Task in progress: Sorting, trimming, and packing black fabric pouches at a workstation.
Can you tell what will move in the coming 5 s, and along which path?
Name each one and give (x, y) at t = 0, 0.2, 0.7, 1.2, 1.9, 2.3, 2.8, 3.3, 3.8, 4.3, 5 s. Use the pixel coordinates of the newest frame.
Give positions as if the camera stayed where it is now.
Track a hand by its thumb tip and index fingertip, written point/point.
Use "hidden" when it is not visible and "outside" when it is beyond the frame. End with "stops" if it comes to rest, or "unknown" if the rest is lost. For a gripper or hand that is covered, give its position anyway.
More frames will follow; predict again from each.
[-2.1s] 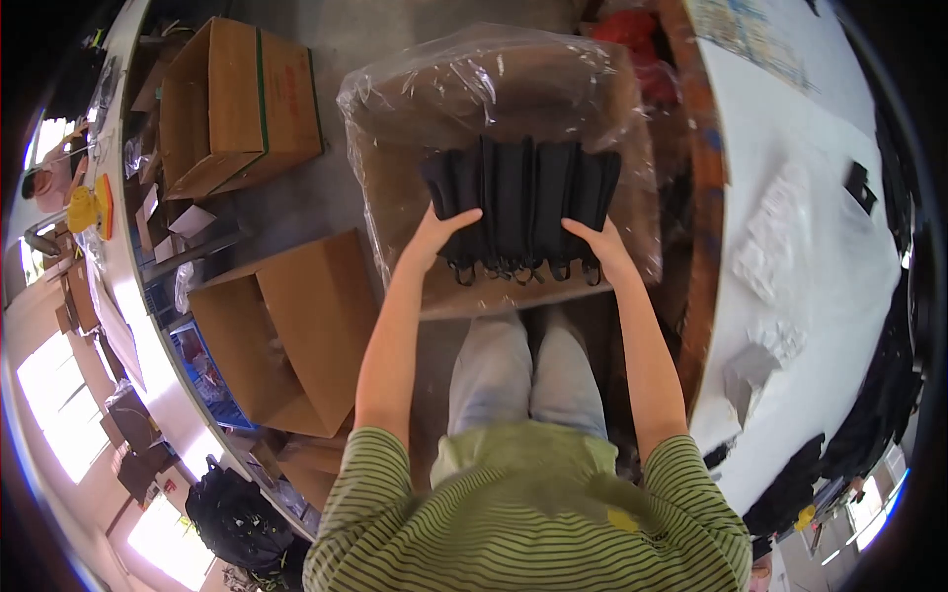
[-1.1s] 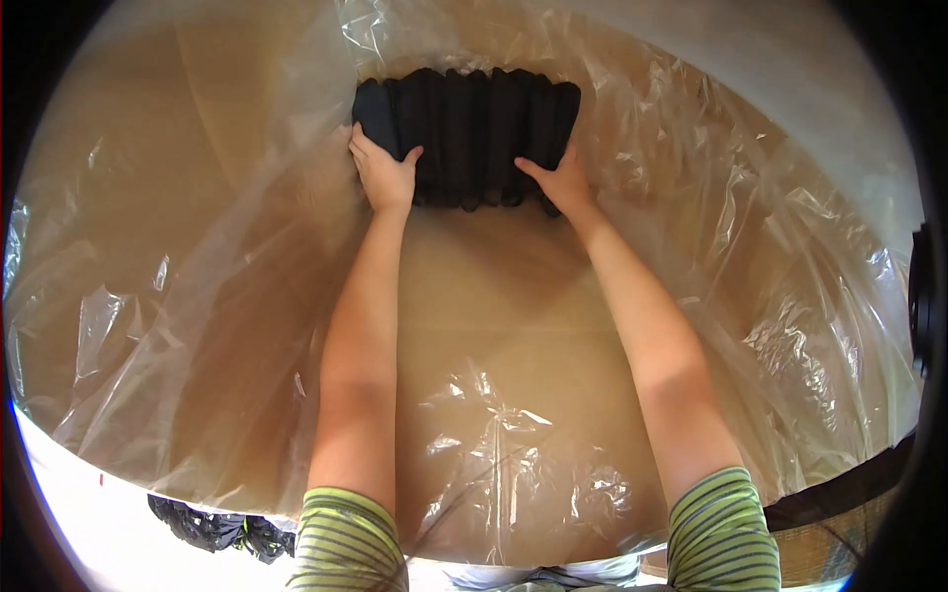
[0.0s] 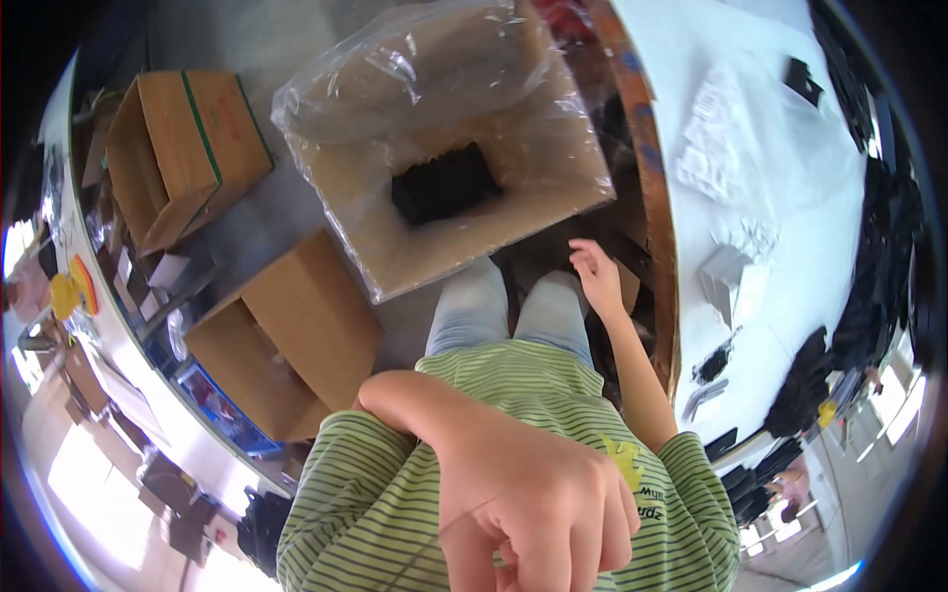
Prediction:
bunch of black fabric pouches: hidden hidden hidden hidden hidden hidden hidden hidden (760, 352) (755, 333) (753, 333)
pile of black fabric pouches: hidden hidden (795, 377) (795, 377) (795, 377) (794, 383) (802, 395) (735, 398) (743, 407) stops
left hand: outside outside outside/(703, 584) (732, 584)/(728, 569) (816, 395)/(820, 365) (815, 387)/(806, 358) (819, 398)/(820, 363) (767, 380)/(755, 363) (759, 356)/(769, 341) (751, 341)/(774, 315) (772, 332)/(759, 312)
right hand: (576, 259)/(573, 246) (599, 325)/(594, 312) (668, 404)/(671, 394) (698, 438)/(701, 431) (784, 433)/(777, 435) (794, 425)/(782, 422) (794, 433)/(787, 427) (724, 434)/(714, 444) (742, 378)/(759, 388) (740, 372)/(761, 371) (744, 345)/(753, 344)

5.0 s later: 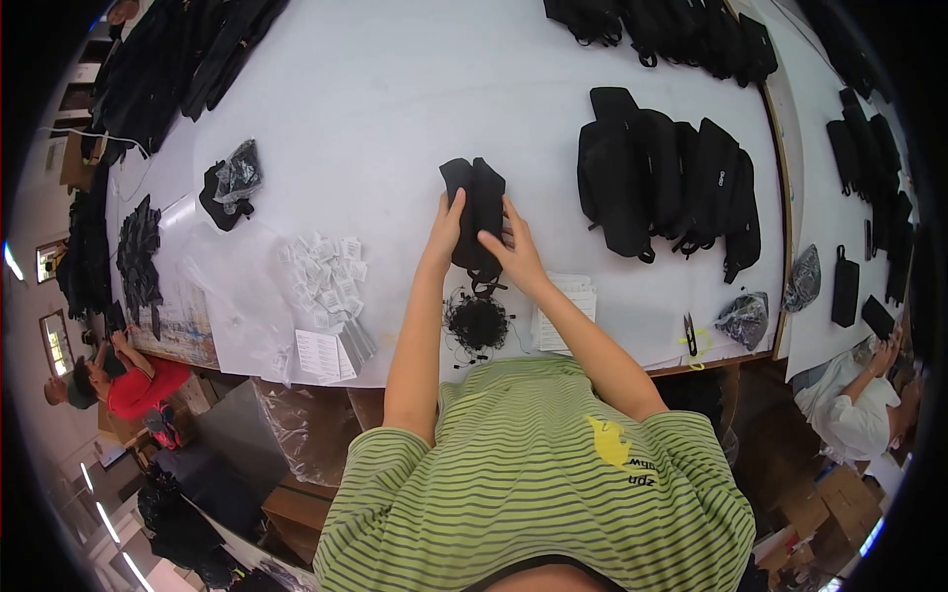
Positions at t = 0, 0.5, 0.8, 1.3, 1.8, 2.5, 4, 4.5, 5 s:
bunch of black fabric pouches: (474, 215) (475, 213) (477, 198) (476, 208) (486, 201) (495, 208) (506, 199) (513, 201) hidden
left hand: (460, 187)/(461, 186) (454, 179)/(455, 180) (490, 189)/(461, 180) (493, 203)/(447, 181) (503, 203)/(452, 178) (513, 210)/(456, 182) (535, 214)/(451, 177) (534, 209)/(452, 172) unknown
right hand: (488, 235)/(507, 197) (480, 233)/(497, 196) (486, 233)/(502, 197) (612, 236)/(640, 189) (498, 234)/(521, 189) (592, 191)/(592, 160) (601, 198)/(621, 155) (530, 237)/(547, 202) (591, 196)/(633, 162)

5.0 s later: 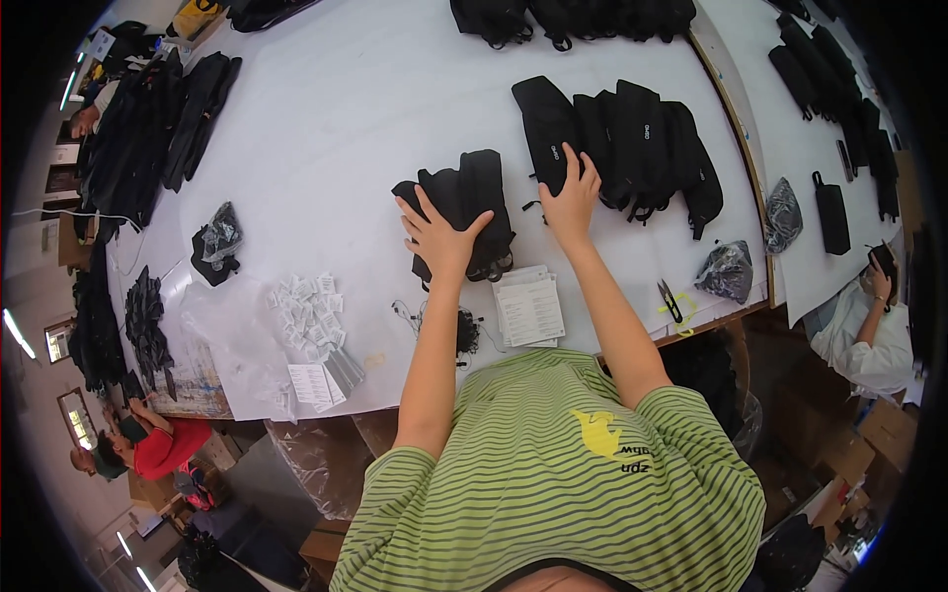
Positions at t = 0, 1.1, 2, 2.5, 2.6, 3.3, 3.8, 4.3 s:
right hand: (534, 188)/(564, 145) (489, 222)/(487, 191) (507, 203)/(526, 170) (517, 189)/(525, 172) (513, 179)/(524, 164) (539, 185)/(547, 156) (511, 159)/(515, 116) (554, 139)/(562, 95)

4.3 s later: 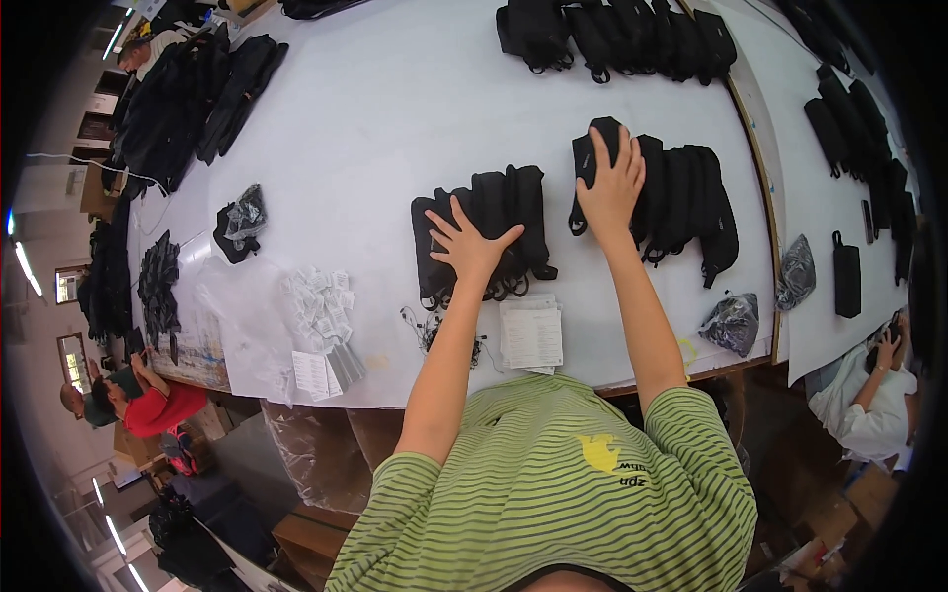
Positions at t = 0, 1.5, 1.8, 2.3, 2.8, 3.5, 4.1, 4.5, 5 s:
right hand: (585, 172)/(598, 130) (575, 209)/(583, 185) (594, 206)/(602, 173) (625, 215)/(637, 201) (601, 207)/(617, 190) (569, 238)/(600, 205) (571, 237)/(602, 205) (569, 230)/(600, 199) (546, 225)/(574, 190)

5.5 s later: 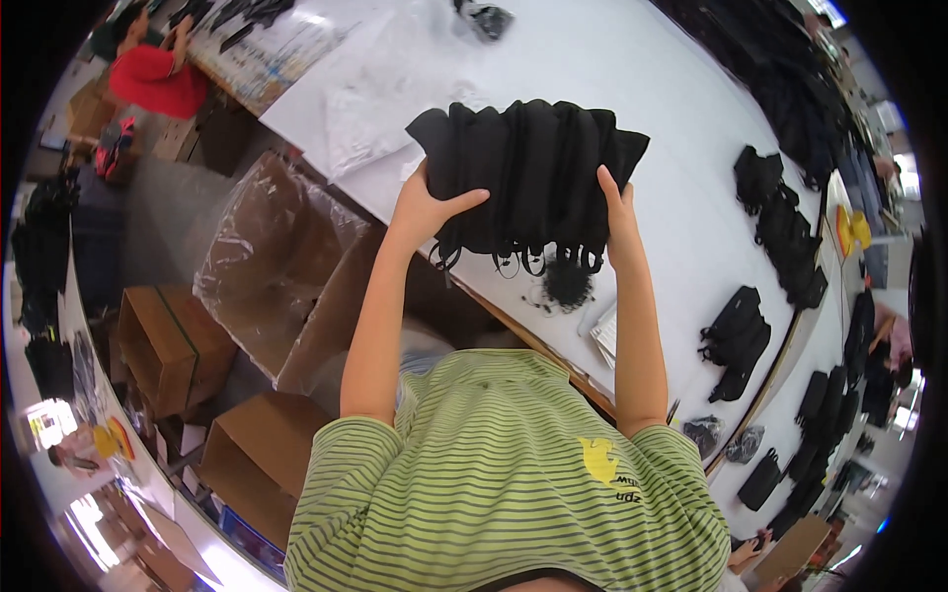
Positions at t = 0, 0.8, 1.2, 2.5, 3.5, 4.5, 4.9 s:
bunch of black fabric pouches: (526, 178) (299, 267) (361, 252) (384, 266) (370, 270) hidden hidden
left hand: (485, 193)/(456, 158) (281, 288)/(284, 286) (343, 257)/(354, 262) (361, 276)/(352, 289) (347, 282)/(340, 279) (327, 281)/(333, 284) (513, 343)/(519, 349)
right hand: (597, 170)/(607, 175) (302, 253)/(326, 228) (357, 235)/(375, 220) (398, 245)/(404, 230) (374, 241)/(371, 232) (423, 344)/(422, 338) (554, 352)/(552, 343)

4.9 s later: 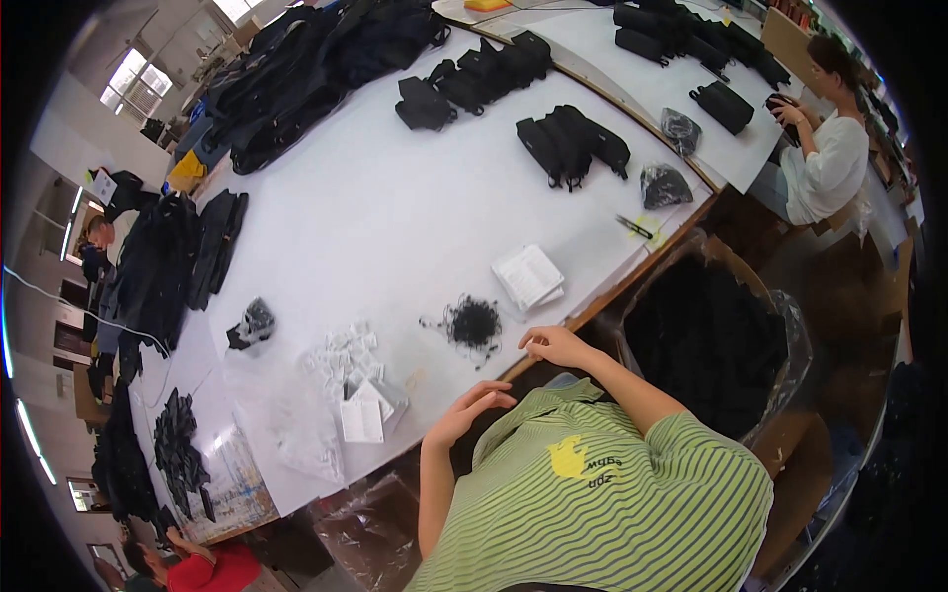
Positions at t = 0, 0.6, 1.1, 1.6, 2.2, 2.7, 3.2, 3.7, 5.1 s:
small bunch of black fabric pouches: (535, 148) (522, 153) (493, 162) (480, 192) (472, 185) (463, 186) (464, 187) (462, 188) (444, 207)
left hand: (495, 395)/(509, 387) (526, 156)/(499, 162) (491, 176)/(463, 161) (475, 206)/(445, 200) (485, 186)/(449, 196) (478, 195)/(438, 201) (480, 194)/(440, 200) (479, 194)/(440, 203) (454, 216)/(421, 223)
right hand: (530, 348)/(523, 348) (559, 181)/(554, 174) (553, 158)/(543, 131) (503, 199)/(507, 189) (499, 206)/(490, 187) (499, 157)/(488, 152) (484, 156)/(472, 154) (490, 139)/(482, 130) (460, 204)/(464, 199)

